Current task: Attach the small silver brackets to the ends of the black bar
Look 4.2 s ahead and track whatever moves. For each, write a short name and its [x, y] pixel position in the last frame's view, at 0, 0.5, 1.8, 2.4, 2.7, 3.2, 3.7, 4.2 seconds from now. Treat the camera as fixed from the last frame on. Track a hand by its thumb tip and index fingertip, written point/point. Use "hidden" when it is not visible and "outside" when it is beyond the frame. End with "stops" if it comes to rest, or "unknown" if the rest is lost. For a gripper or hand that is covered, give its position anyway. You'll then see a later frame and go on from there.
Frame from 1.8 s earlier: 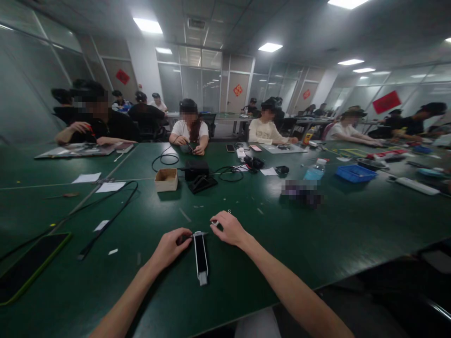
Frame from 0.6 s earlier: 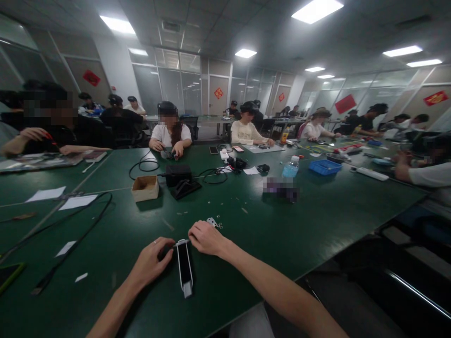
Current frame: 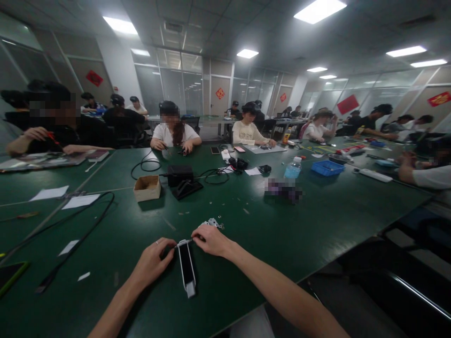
right hand: [194, 240]/[192, 240] [192, 242]/[191, 242] [192, 246]/[190, 240] [191, 246]/[190, 240] [212, 222]/[211, 219] [225, 222]/[222, 223] [223, 226]/[223, 228] [197, 241]/[192, 242]

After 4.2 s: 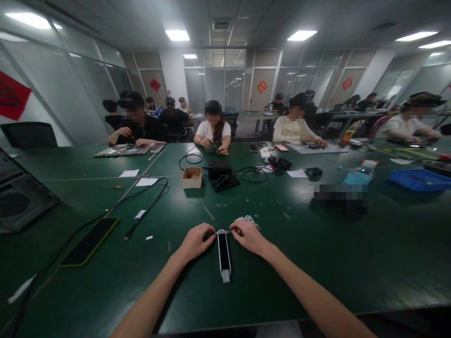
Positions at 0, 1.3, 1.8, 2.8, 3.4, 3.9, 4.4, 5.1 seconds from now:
black bar with silver frame: [223, 254] [224, 255] [223, 255] [223, 253] [222, 253] [225, 252] [220, 254] [210, 264]
right hand: [234, 231]/[229, 231] [231, 235]/[229, 233] [231, 234]/[228, 232] [229, 228]/[229, 230] [229, 230]/[228, 227] [232, 230]/[233, 228] [232, 233]/[233, 230] [233, 249]/[231, 248]

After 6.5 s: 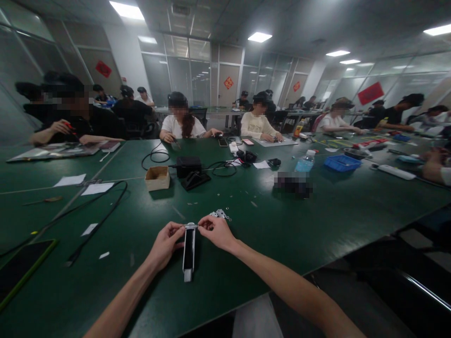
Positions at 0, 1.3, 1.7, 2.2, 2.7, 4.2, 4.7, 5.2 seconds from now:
black bar with silver frame: [190, 251] [199, 254] stops
left hand: [187, 228]/[183, 230] [192, 237]/[190, 236] [193, 237]/[190, 236] [192, 237]/[190, 236] stops
right hand: [199, 228]/[198, 226] [218, 229]/[215, 228] [221, 225]/[218, 225] [216, 223]/[216, 220] [209, 223]/[208, 215] [218, 218]/[217, 213] stops

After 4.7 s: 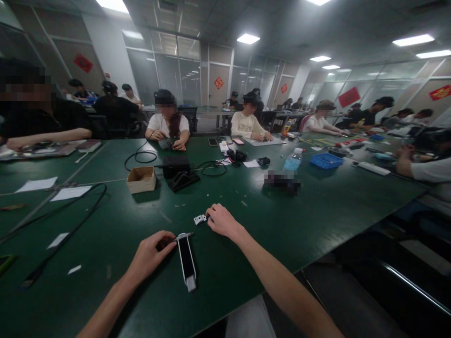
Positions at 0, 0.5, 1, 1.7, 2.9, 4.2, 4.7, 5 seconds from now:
right hand: [209, 218]/[206, 217] [209, 219]/[207, 216] [214, 216]/[213, 214] [221, 209]/[216, 210] [191, 233]/[190, 232] [187, 234]/[186, 230] [191, 235]/[190, 233] [193, 236]/[191, 233]

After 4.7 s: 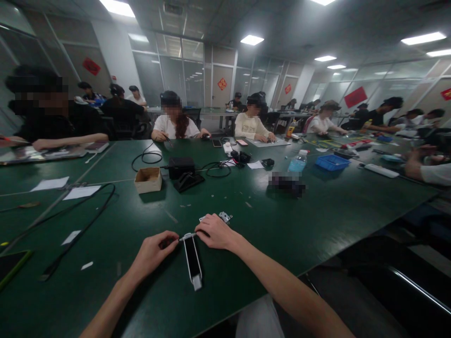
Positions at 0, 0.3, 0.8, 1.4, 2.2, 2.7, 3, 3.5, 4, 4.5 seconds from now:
right hand: [197, 234]/[196, 232] [199, 235]/[197, 233] [199, 236]/[195, 237] [235, 212]/[232, 213] [231, 222]/[232, 224] [191, 238]/[190, 240] [188, 239]/[187, 243] [196, 234]/[192, 235] [203, 235]/[199, 236] [201, 237]/[199, 238]

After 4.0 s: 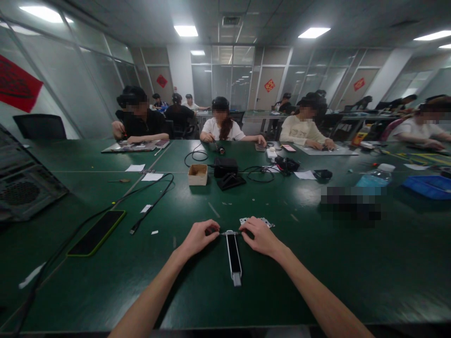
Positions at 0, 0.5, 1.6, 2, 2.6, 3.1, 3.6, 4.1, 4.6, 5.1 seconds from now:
small silver bracket: [244, 221] [244, 221] [234, 221] [222, 230] [214, 230] [215, 231] [215, 231] [220, 232] [218, 232] [217, 236]
left hand: [218, 234]/[220, 232] [223, 236]/[225, 236] [222, 227]/[222, 220] [223, 230]/[223, 225] [218, 228]/[215, 226] [219, 228]/[216, 226] [218, 228]/[214, 228] [222, 232]/[220, 231] [219, 231]/[217, 230] [220, 235]/[218, 234]
right hand: [244, 233]/[240, 232] [241, 234]/[239, 234] [240, 225]/[236, 224] [233, 232]/[227, 230] [242, 232]/[241, 230] [240, 233]/[239, 231] [240, 233]/[239, 231] [240, 234]/[240, 231] [240, 234]/[240, 232] [241, 236]/[240, 237]

